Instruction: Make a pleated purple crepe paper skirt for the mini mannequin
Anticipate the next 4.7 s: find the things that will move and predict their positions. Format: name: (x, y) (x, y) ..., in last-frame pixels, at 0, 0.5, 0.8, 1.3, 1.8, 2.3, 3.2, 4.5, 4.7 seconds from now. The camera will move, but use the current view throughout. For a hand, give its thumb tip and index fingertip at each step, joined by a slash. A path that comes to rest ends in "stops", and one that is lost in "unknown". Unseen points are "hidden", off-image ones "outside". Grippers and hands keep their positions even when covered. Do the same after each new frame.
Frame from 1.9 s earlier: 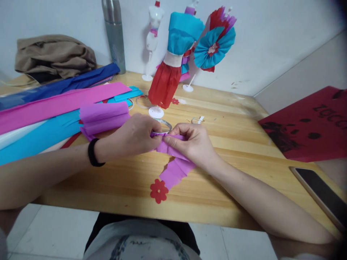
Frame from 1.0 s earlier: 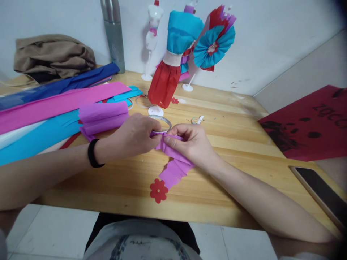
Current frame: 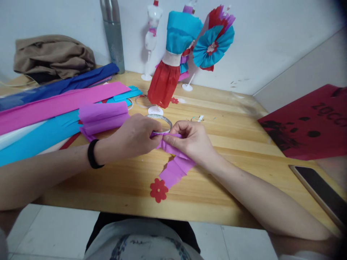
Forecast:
purple crepe paper strip: (175, 160) (178, 159) (177, 154) (176, 150) (177, 151) (177, 151) (176, 157) (174, 154) (174, 152)
left hand: (153, 134)/(149, 138) (153, 140)/(149, 142) (156, 132)/(146, 136) (159, 129)/(146, 136) (158, 130)/(145, 136) (156, 132)/(145, 136) (161, 135)/(152, 144) (158, 130)/(149, 139) (157, 130)/(149, 141)
right hand: (155, 137)/(171, 140) (157, 139)/(178, 139) (158, 136)/(177, 139) (166, 132)/(173, 138) (165, 136)/(171, 137) (164, 136)/(173, 132) (163, 140)/(167, 139) (163, 132)/(172, 136) (163, 135)/(171, 138)

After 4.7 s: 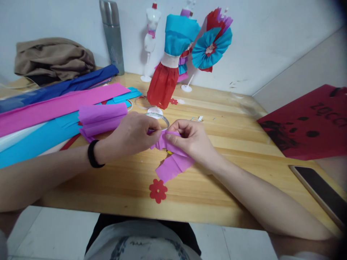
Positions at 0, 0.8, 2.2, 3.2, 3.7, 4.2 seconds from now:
left hand: (157, 131)/(149, 142) (158, 131)/(152, 142) (164, 131)/(155, 140) (161, 130)/(153, 140) (161, 132)/(155, 140) (159, 133)/(150, 141)

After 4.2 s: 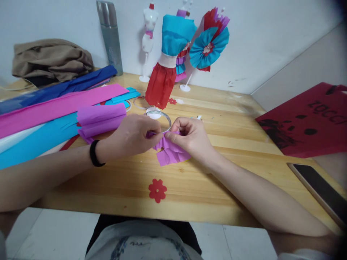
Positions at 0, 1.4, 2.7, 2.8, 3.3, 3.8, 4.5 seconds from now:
purple crepe paper strip: (169, 149) (163, 136) (167, 148) (168, 150) (167, 143) stops
left hand: (158, 133)/(148, 141) (143, 89)/(148, 101) (167, 140)/(149, 147) (163, 139)/(147, 146) (155, 133)/(143, 138) (164, 131)/(152, 141) (166, 134)/(155, 144)
right hand: (161, 135)/(173, 137) (175, 133)/(174, 129) (170, 140)/(170, 139) (169, 141)/(168, 139) (164, 133)/(168, 128) (166, 132)/(169, 134) (166, 132)/(173, 134)

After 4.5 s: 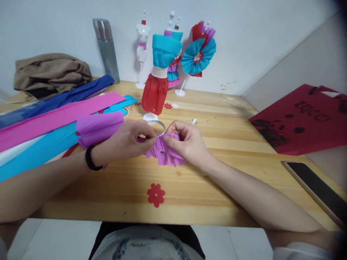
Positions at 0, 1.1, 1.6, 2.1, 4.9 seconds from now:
purple crepe paper strip: (164, 149) (162, 147) (161, 148) (160, 143) (147, 154)
left hand: (161, 140)/(151, 150) (160, 143)/(142, 143) (158, 140)/(142, 144) unknown
right hand: (161, 138)/(168, 140) (162, 133)/(168, 132) (160, 140)/(166, 142) (162, 136)/(163, 139) (170, 139)/(164, 143)

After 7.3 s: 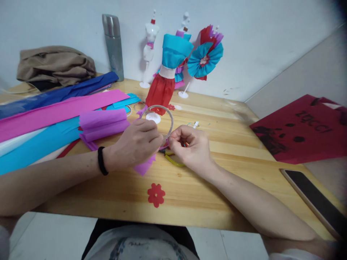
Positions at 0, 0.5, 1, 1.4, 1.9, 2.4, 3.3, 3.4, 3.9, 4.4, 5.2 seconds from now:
purple crepe paper strip: (147, 162) (148, 162) (146, 151) (148, 158) (139, 135) (140, 133) (138, 129) (138, 129) (140, 130) (142, 135) (136, 129)
thin white tape roll: (159, 122) (159, 123) (162, 126) (172, 130) (159, 116) (156, 114) (155, 108) (155, 108) (157, 108) (159, 115) (155, 109)
scissors with red and yellow handles: (171, 157) (171, 157) (171, 157) (171, 157) (171, 157) (171, 152) (202, 133) (201, 133) (196, 134) (194, 137) (191, 143)
white tape backing strip: hidden hidden (178, 125) (178, 125) (167, 119) (170, 119) (167, 116) (167, 116) (171, 113) (171, 119) (172, 127)
left hand: (163, 138)/(152, 149) (163, 140)/(154, 150) (155, 136)/(152, 142) (157, 143)/(158, 148) (149, 123)/(144, 128) (148, 121)/(141, 126) (141, 115)/(140, 123) (142, 115)/(141, 123) (145, 118)/(142, 124) (150, 124)/(146, 130) (141, 116)/(137, 123)
right hand: (171, 141)/(171, 144) (173, 143)/(177, 147) (186, 125)/(191, 128) (184, 125)/(189, 127) (185, 123)/(184, 125) (175, 153)/(164, 147) (191, 123)/(186, 143) (188, 125)/(186, 144) (180, 128)/(185, 147) (175, 127)/(183, 147) (192, 143)/(192, 145)

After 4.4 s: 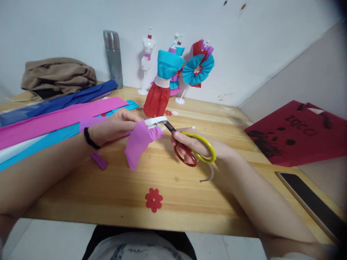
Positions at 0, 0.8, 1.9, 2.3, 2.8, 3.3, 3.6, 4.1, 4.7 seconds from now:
purple crepe paper strip: (140, 140) (134, 135) (147, 160) (153, 171) (166, 150) (157, 150) (159, 151) stops
thin white tape roll: (155, 121) (151, 117) (151, 113) (150, 112) (145, 126) (156, 135) stops
scissors with red and yellow handles: (185, 142) (186, 148) (165, 163) stops
white tape backing strip: (167, 125) (168, 133) hidden hidden hidden hidden hidden hidden hidden
left hand: (147, 131)/(144, 136) (139, 123)/(135, 129) unknown
right hand: (171, 133)/(179, 151) (188, 148)/(188, 150) (167, 144)/(162, 143) (164, 140)/(152, 128) (158, 146)/(154, 138) (162, 144)/(168, 147) (162, 148)/(168, 149) (160, 147)/(164, 150) (160, 147)/(164, 149)

